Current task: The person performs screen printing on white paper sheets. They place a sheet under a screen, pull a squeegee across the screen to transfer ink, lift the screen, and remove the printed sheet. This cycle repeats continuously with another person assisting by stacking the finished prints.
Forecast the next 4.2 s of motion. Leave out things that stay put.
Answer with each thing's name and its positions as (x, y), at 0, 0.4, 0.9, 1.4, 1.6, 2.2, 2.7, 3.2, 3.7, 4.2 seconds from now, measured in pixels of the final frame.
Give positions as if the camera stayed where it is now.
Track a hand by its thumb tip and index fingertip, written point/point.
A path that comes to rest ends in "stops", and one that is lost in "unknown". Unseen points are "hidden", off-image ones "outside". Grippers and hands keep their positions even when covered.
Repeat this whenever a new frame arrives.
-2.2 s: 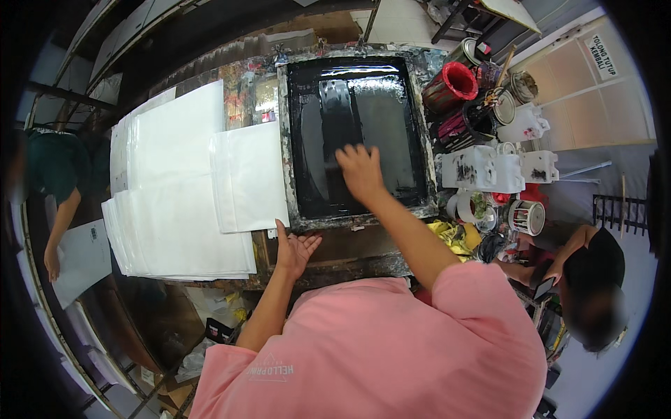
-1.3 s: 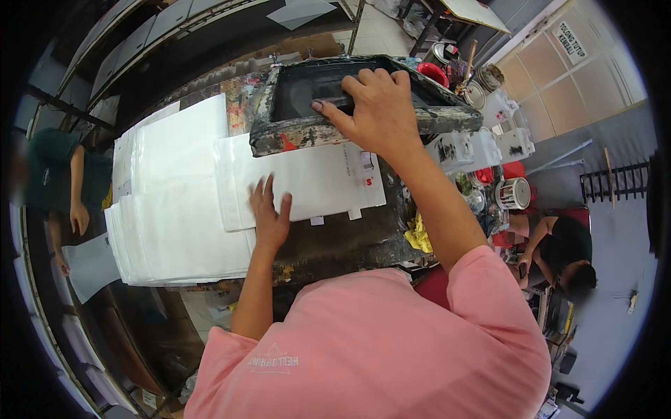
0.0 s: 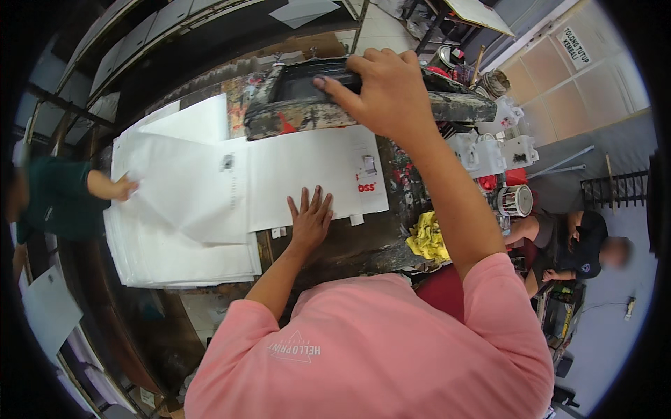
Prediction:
ink-stained screen printing frame: (362, 96) (365, 91) (363, 92) (350, 135) (349, 138) (347, 137) (352, 137) (348, 143) (351, 126) (349, 83)
small black squeegee: (346, 80) (337, 66) (344, 73) (353, 164) (335, 102) (337, 125) (357, 194) (331, 122) (353, 180) (349, 83)
white sheet: (299, 180) (292, 183) (300, 175) (258, 179) (258, 179) (258, 179) (258, 179) (258, 179) (258, 179) (292, 176)
left hand: (330, 212)/(329, 193) (339, 213)/(338, 194) (345, 211)/(341, 188) (275, 219)/(308, 217) (282, 221)/(305, 225) (284, 223)/(310, 223) (285, 214)/(312, 219) (283, 222)/(308, 230) (274, 220)/(312, 210) (297, 228)/(266, 208)
right hand: (319, 88)/(353, 72) (314, 73)/(352, 62) (320, 84)/(351, 60) (360, 176)/(349, 162) (339, 111)/(331, 100) (340, 136)/(333, 121) (355, 206)/(348, 190) (337, 131)/(330, 120) (348, 195)/(356, 170) (326, 85)/(357, 76)

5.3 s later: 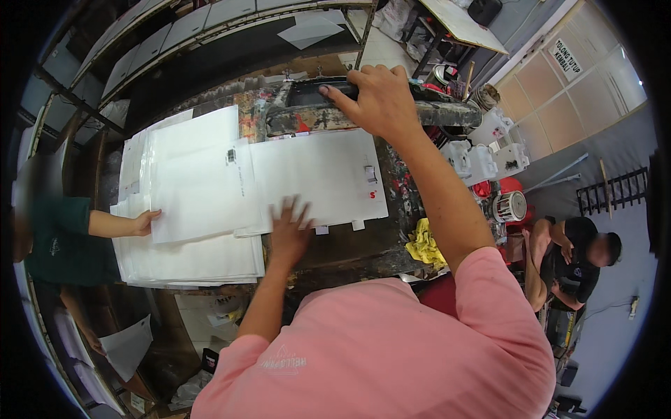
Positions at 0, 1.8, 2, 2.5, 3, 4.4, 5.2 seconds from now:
ink-stained screen printing frame: (367, 105) (349, 156) (349, 151) (365, 117) (364, 87) (360, 90) (354, 146)
small black squeegee: (344, 91) (335, 136) (336, 155) (344, 138) (334, 85) (326, 67) (348, 184)
white sheet: (299, 183) (269, 179) (269, 179) (269, 179) (298, 189) (195, 184) (195, 184)
white sheet: hidden hidden hidden hidden hidden (302, 191) (263, 191)
left hand: (311, 224)/(307, 204) (284, 227)/(302, 237) (283, 225)/(303, 233) (256, 194)/(294, 177) (295, 242)/(260, 229) (343, 223)/(338, 204) (268, 219)/(302, 219)
right hand: (324, 96)/(354, 84) (333, 153)/(327, 144) (336, 168)/(331, 157) (320, 145)/(346, 132) (314, 88)/(346, 83) (303, 70)/(341, 71) (353, 195)/(347, 178)

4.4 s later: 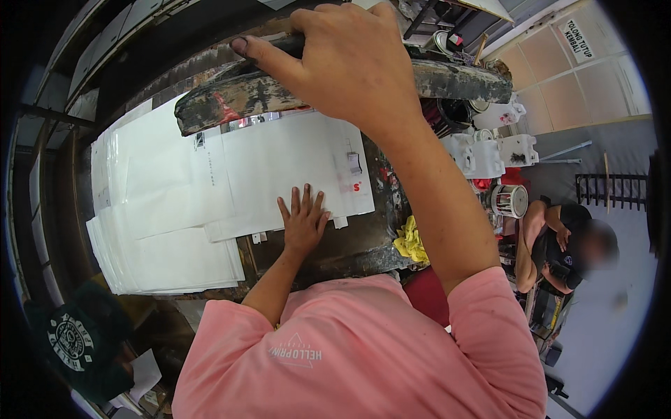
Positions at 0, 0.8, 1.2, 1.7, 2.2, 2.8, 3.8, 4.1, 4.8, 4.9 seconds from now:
ink-stained screen printing frame: (341, 79) (337, 133) (334, 131) (331, 131) (335, 124) (338, 71) (357, 92) (350, 98) (351, 96) (357, 95)
small black squeegee: (288, 47) (330, 177) (335, 193) (321, 137) (339, 174) (331, 74) (332, 77) (331, 85) (302, 86) (306, 84)
white sheet: (281, 176) (235, 183) (235, 183) (235, 183) (235, 183) (264, 182) (193, 225) (150, 264) outside outside
left hand: (327, 214)/(321, 192) (240, 226)/(280, 214) (256, 221)/(283, 219) (256, 222)/(287, 220) (219, 211)/(268, 195) (277, 231)/(243, 215) (169, 237)/(152, 234) (167, 232)/(139, 230) (264, 222)/(265, 217) (312, 240)/(308, 243)
right hand: (249, 57)/(313, 49) (336, 189)/(330, 169) (334, 206)/(325, 191) (326, 153)/(320, 141) (315, 187)/(340, 164) (295, 82)/(337, 64) (298, 85)/(337, 67) (299, 95)/(336, 78) (276, 99)/(315, 74) (279, 95)/(320, 73)

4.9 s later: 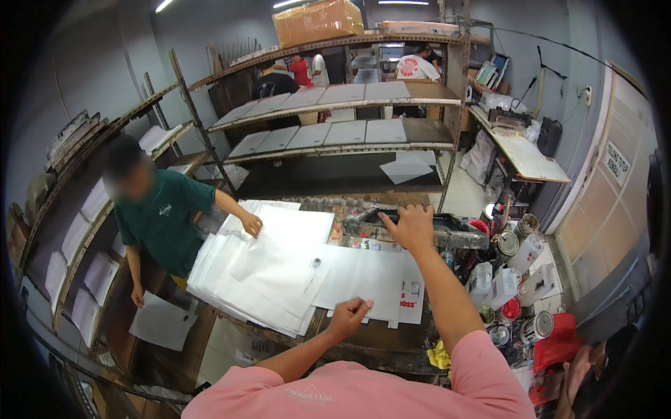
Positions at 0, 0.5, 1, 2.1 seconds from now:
ink-stained screen printing frame: (417, 227) (410, 207) (403, 215) (401, 224)
small black squeegee: (395, 217) (402, 194) (401, 199) (406, 208)
left hand: (371, 304)/(367, 311) (377, 318)/(378, 306) (383, 316)/(385, 302) (391, 316)/(390, 298)
right hand: (383, 216)/(403, 215) (388, 192)/(406, 190) (386, 198)/(407, 200) (392, 206)/(411, 205)

